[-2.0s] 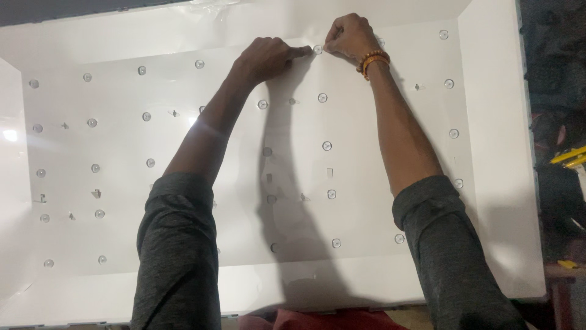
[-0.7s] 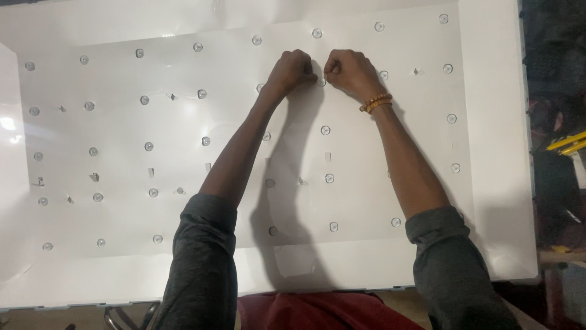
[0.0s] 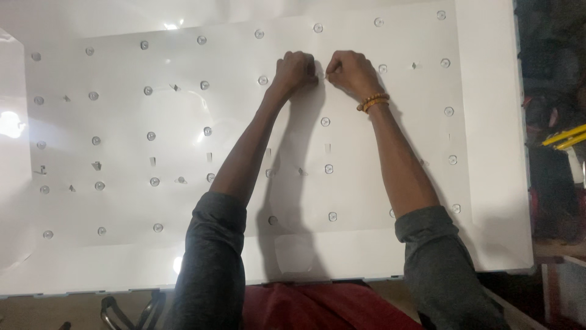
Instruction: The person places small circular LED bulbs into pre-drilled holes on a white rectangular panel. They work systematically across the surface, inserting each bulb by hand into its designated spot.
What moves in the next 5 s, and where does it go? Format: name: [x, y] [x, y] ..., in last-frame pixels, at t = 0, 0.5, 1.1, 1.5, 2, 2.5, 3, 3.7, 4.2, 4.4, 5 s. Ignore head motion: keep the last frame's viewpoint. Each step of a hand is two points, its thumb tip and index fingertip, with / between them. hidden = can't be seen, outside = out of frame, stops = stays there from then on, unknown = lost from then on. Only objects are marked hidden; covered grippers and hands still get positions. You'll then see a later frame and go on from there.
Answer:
small white plastic pin: [326, 76] [325, 120] [328, 123] [332, 128] [336, 146] [349, 176] [367, 171] hidden hidden hidden hidden
left hand: [314, 79]/[309, 74] [317, 115]/[316, 92] [316, 125]/[316, 102] [320, 131]/[316, 101] [326, 141]/[317, 110] [342, 172]/[333, 134] [354, 175]/[347, 139] [328, 195]/[340, 179] [298, 201]/[311, 189] [291, 205]/[306, 191] [294, 208]/[305, 195]
right hand: [330, 76]/[331, 74] [327, 118]/[329, 115] [331, 122]/[332, 119] [332, 128]/[337, 126] [337, 144]/[344, 141] [352, 173]/[357, 169] [369, 172]/[376, 171] [359, 191]/[352, 183] [333, 203]/[325, 194] [329, 205]/[318, 196] [323, 199]/[317, 196]

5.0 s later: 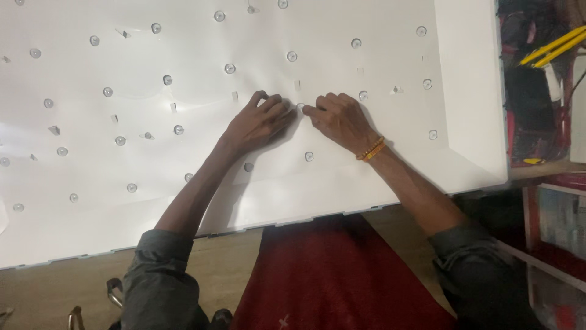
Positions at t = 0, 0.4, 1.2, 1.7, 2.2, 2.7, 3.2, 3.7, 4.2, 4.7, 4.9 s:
small white plastic pin: hidden [317, 149] [324, 154] [337, 151] [350, 148] [378, 138] [381, 140] [381, 138] [400, 133] [418, 128] [446, 121]
left hand: [284, 125]/[295, 110] [304, 151]/[296, 146] [308, 162]/[307, 151] [302, 177]/[315, 162] [323, 168]/[316, 160] [366, 138]/[359, 135] [366, 146]/[358, 136] [362, 145]/[366, 135] [359, 151]/[368, 137] [388, 145]/[387, 139] [422, 123]/[417, 116]
right hand: [314, 113]/[308, 109] [319, 150]/[322, 146] [327, 158]/[329, 155] [334, 171]/[326, 163] [354, 155]/[352, 149] [380, 136]/[386, 134] [382, 140]/[388, 139] [387, 145]/[386, 140] [385, 147]/[378, 138] [417, 134]/[418, 129] [447, 120]/[453, 117]

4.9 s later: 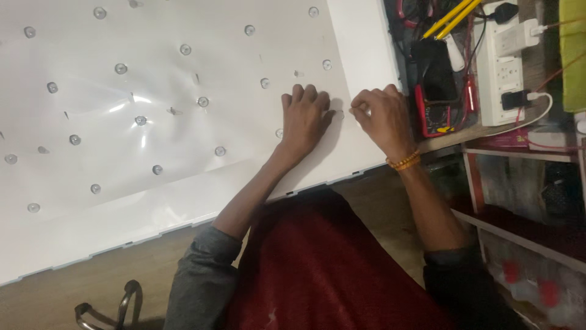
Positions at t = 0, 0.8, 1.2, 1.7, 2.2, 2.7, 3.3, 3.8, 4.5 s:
small white plastic pin: [351, 111] [343, 110] hidden hidden hidden [324, 70] [325, 72] [328, 74] [332, 77]
left hand: [329, 114]/[323, 108] [327, 118]/[324, 105] [314, 133]/[325, 119] [320, 136]/[328, 120] [320, 133]/[327, 125] [309, 72]/[302, 61] [308, 76]/[302, 56] [311, 81]/[301, 57] [309, 94]/[311, 69]
right hand: [352, 110]/[357, 107] [346, 113]/[349, 110] [353, 130]/[342, 118] [359, 123]/[345, 113] [349, 124]/[344, 120] [327, 65]/[330, 65] [327, 68]/[332, 65] [331, 76]/[332, 71] [337, 83]/[334, 76]

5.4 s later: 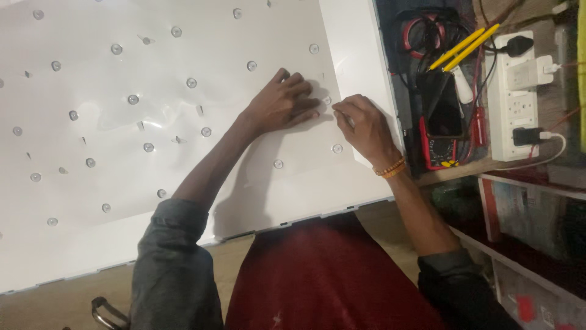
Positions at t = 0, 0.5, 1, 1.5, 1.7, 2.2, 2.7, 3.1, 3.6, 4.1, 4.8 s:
small white plastic pin: [333, 109] [325, 75] [307, 60] [308, 56] [310, 56] [307, 38] [303, 18] [300, 3] outside outside outside
left hand: [313, 112]/[313, 101] [291, 66]/[290, 65] [298, 63]/[291, 59] [297, 60]/[292, 51] [295, 60]/[292, 50] [286, 81]/[297, 69] [298, 58]/[303, 53] outside [287, 1]/outside outside outside
right hand: [340, 115]/[338, 109] [324, 76]/[329, 72] [310, 57]/[312, 54] [310, 50]/[311, 50] [315, 54]/[315, 52] [324, 73]/[312, 69] [318, 51]/[315, 49] outside outside outside outside

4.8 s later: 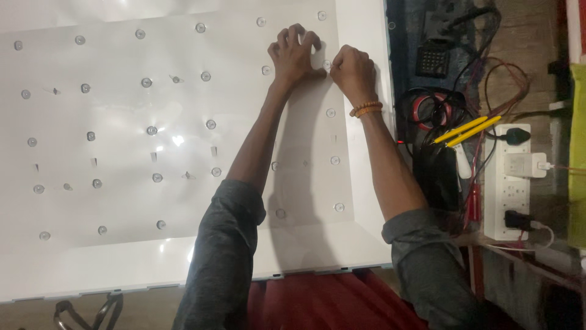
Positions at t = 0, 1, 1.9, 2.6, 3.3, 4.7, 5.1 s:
small white plastic pin: [331, 72] hidden hidden hidden [317, 1] [283, 22] [285, 51]
left hand: [320, 73]/[315, 47] [312, 3]/outside [300, 16]/[308, 11] [302, 22]/[313, 12] [269, 4]/[266, 4] [266, 33]/[271, 27] [279, 51]/[273, 31]
right hand: [335, 65]/[338, 66] [330, 1]/outside [332, 7]/[329, 7] [331, 14]/[328, 14] [320, 1]/outside [285, 21]/[285, 16] [287, 54]/[292, 49]

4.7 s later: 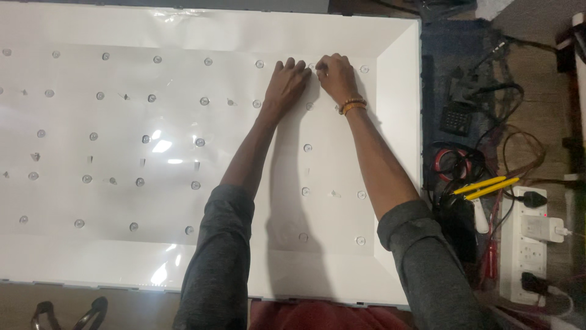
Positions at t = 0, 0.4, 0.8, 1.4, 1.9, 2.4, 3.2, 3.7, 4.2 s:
small white plastic pin: [317, 71] [317, 97] [321, 102] [319, 117] [317, 130] [318, 151] [321, 171] [323, 184] hidden
left hand: [301, 78]/[305, 73] [310, 95]/[307, 77] [307, 103]/[308, 82] [313, 108]/[306, 83] [312, 134]/[305, 101] [307, 151]/[302, 121] [310, 170]/[299, 139] [311, 193]/[302, 156] [308, 181]/[301, 157]
right hand: [319, 70]/[319, 66] [319, 99]/[323, 96] [323, 103]/[326, 100] [321, 110]/[327, 104] [320, 128]/[324, 125] [320, 150]/[325, 148] [319, 168]/[324, 163] [323, 187]/[326, 184] [324, 185]/[319, 175]

